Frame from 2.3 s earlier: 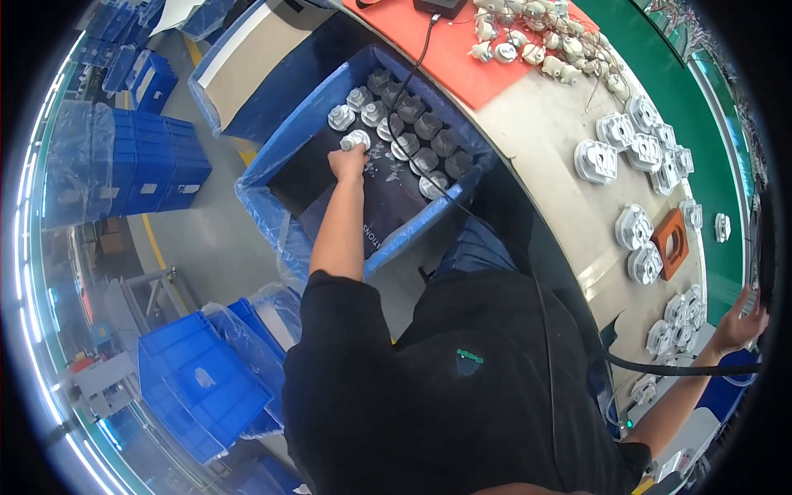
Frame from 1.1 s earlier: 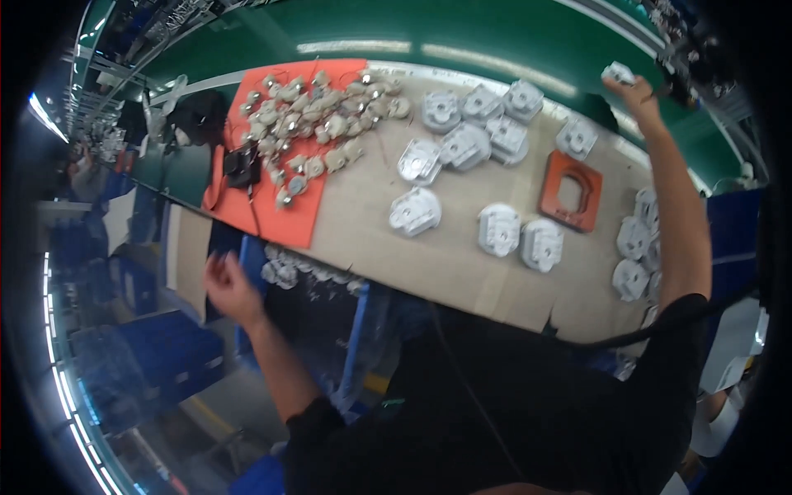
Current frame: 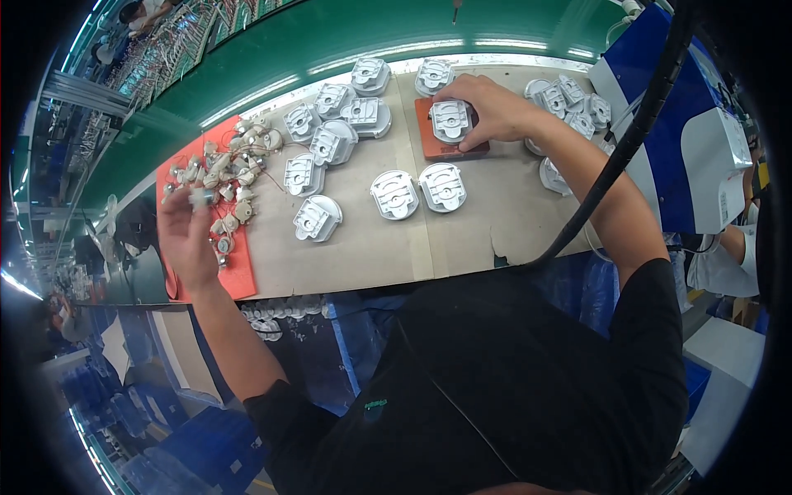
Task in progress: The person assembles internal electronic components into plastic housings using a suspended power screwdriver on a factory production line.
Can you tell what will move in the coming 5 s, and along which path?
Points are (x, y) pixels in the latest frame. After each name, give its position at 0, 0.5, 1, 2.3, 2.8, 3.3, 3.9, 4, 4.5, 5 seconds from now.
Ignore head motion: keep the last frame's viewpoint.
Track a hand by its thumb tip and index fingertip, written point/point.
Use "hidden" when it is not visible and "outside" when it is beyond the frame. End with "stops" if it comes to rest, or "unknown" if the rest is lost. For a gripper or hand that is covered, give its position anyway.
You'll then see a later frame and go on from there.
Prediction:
small wired motor: (202, 196) (124, 189) (214, 193) (218, 228) (409, 103) (437, 110) (445, 113) (442, 113) (451, 111) (452, 121)
left hand: (199, 202)/(186, 189) (112, 207)/(112, 181) (209, 191)/(205, 186) (226, 238)/(204, 216) (425, 117)/(416, 91) (440, 117)/(428, 99) (440, 117)/(442, 99) (440, 113)/(447, 97) (442, 115)/(454, 100) (444, 124)/(458, 106)
right hand: (467, 145)/(438, 97) (483, 147)/(460, 91) (544, 111)/(535, 91) (276, 223)/(268, 198) (512, 304)/(510, 276) (538, 319)/(531, 292) (589, 176)/(591, 145) (522, 150)/(521, 107) (452, 140)/(453, 103) unknown

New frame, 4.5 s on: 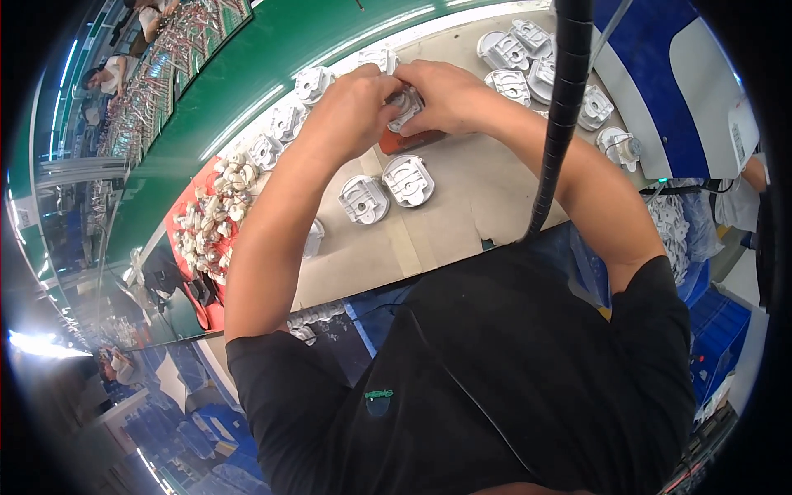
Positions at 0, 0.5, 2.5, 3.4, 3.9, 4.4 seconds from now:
suspended power screwdriver: outside outside (382, 22) (362, 53) (353, 55) (354, 55)
left hand: (390, 109)/(399, 88) (396, 116)/(406, 94) (411, 128)/(397, 81) (414, 130)/(396, 89) (404, 116)/(383, 106) (405, 118)/(386, 116)

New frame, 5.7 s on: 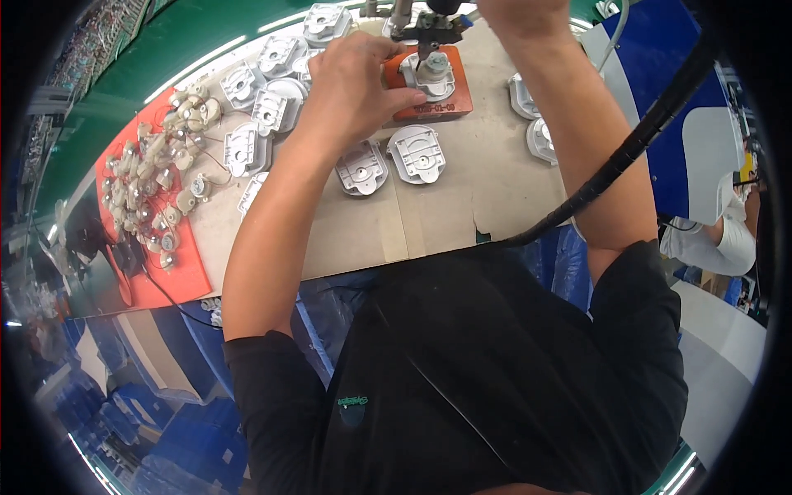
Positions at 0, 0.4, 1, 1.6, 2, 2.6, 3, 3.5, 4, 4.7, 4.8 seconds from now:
white plastic housing: (431, 78) (426, 81) (235, 131) (260, 325) (250, 316) (253, 320) (253, 320) (253, 320) hidden hidden hidden
small wired motor: (434, 66) (431, 70) (293, 258) (258, 323) (249, 312) (253, 318) (253, 318) (253, 318) hidden hidden hidden
white plastic housing: outside outside outside outside outside (222, 2) (429, 42) (419, 74) (437, 82) (432, 90) (432, 90)
small wired motor: hidden hidden hidden hidden hidden hidden hidden hidden (186, 212) (162, 127) (187, 112)
left hand: (408, 95)/(392, 56) (415, 91)/(401, 54) (216, 154)/(179, 132) (263, 313)/(265, 323) (253, 308)/(254, 322) (227, 353)/(228, 358) (163, 326)/(154, 322) (177, 300)/(156, 293) (209, 214)/(186, 193) (133, 116)/(154, 126) (166, 94)/(184, 108)

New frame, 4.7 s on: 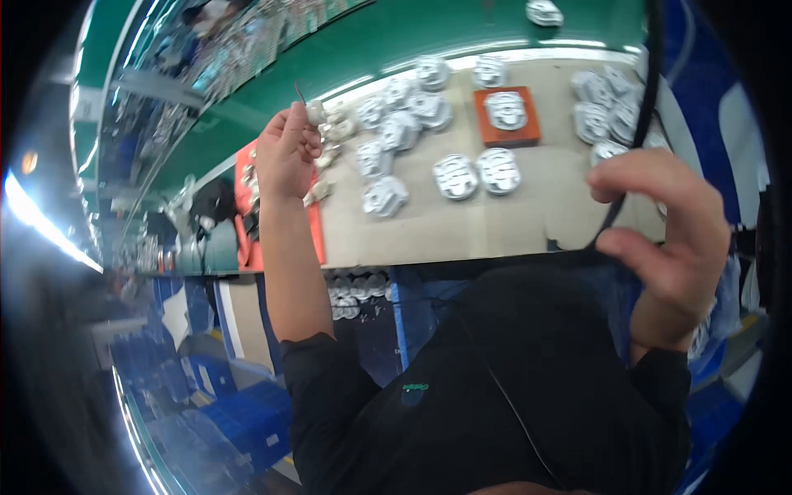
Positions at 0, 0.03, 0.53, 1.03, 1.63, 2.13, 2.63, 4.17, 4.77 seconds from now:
small wired motor: (313, 114) (332, 108) (494, 97) (492, 100) (497, 103) stops
white plastic housing: (544, 12) (544, 12) (544, 12) (544, 12) (544, 12) (544, 12) (544, 12) (458, 15) (528, 58)
left hand: (293, 102)/(307, 113) (319, 93)/(329, 105) (514, 99)/(484, 96) (510, 104)/(478, 91) (495, 107)/(501, 90) (499, 106)/(503, 92) (501, 106)/(503, 91) (503, 120)/(507, 102) (504, 111)/(501, 93)
right hand: (602, 251)/(607, 173) (638, 232)/(648, 160) (722, 156)/(727, 129) (621, 88)/(633, 64) (516, 122)/(504, 90) (519, 122)/(512, 98) (519, 122)/(511, 98) (470, 44)/(458, 27) (584, 44)/(564, 18)

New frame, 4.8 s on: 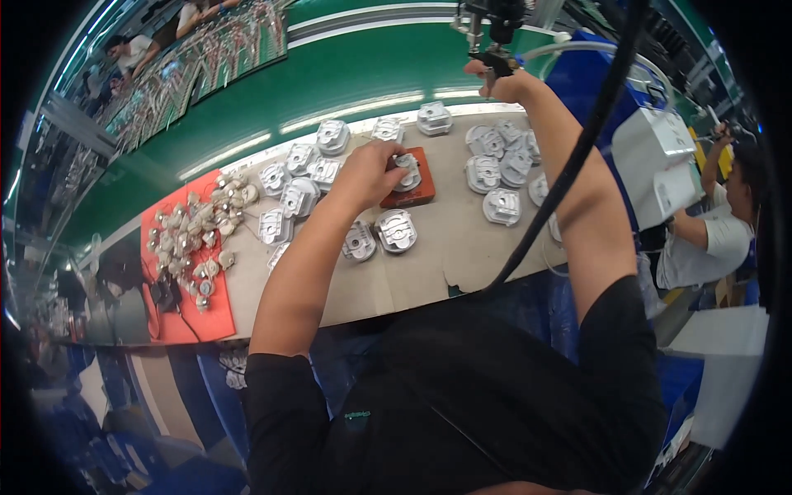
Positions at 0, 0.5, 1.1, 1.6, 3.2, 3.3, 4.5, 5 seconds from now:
suspended power screwdriver: (501, 22) (501, 22) (404, 26) (438, 82) (413, 94) (410, 97) hidden hidden
white plastic housing: (405, 172) (407, 170) (414, 169) (416, 169) (417, 170) (415, 171) (412, 172) (207, 325)
small wired motor: (403, 165) (406, 163) (411, 161) (412, 159) (418, 160) (417, 161) (413, 163) (328, 299)
left hand: (408, 170)/(405, 152) (409, 170)/(406, 152) (414, 165)/(410, 148) (415, 167)/(410, 149) (412, 185)/(402, 154) (409, 184)/(399, 154) (404, 186)/(399, 159) (209, 334)/(185, 325)
right hand: (489, 98)/(472, 74) outside outside outside (368, 10)/outside (365, 17)/(385, 0) unknown

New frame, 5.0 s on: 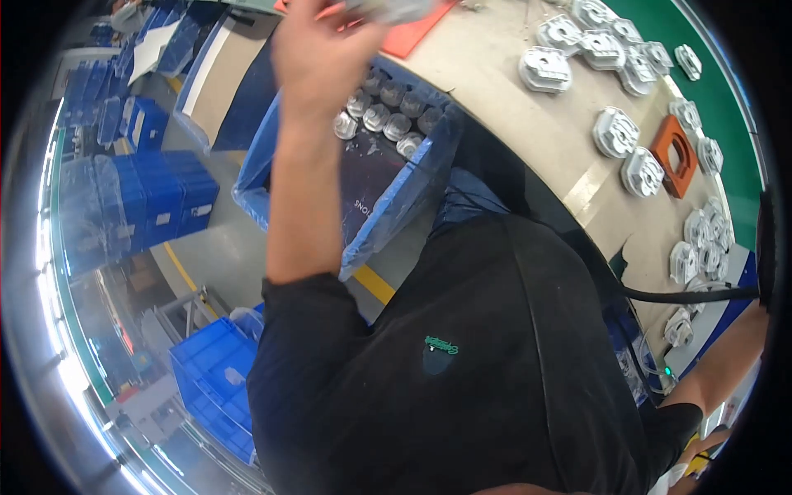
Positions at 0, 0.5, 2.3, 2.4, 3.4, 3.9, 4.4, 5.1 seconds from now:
white plastic housing: (394, 7) (365, 144) hidden hidden hidden hidden hidden hidden
small wired motor: (488, 126) (365, 141) hidden hidden hidden hidden hidden hidden
white plastic housing: (688, 62) (688, 62) (685, 146) (687, 150) stops
small wired motor: hidden hidden hidden hidden hidden outside outside (689, 109)
left hand: (388, 15)/outside (373, 143)/(368, 149) (670, 148)/(665, 110) (671, 151)/(664, 109) outside outside outside (701, 100)/(685, 98)

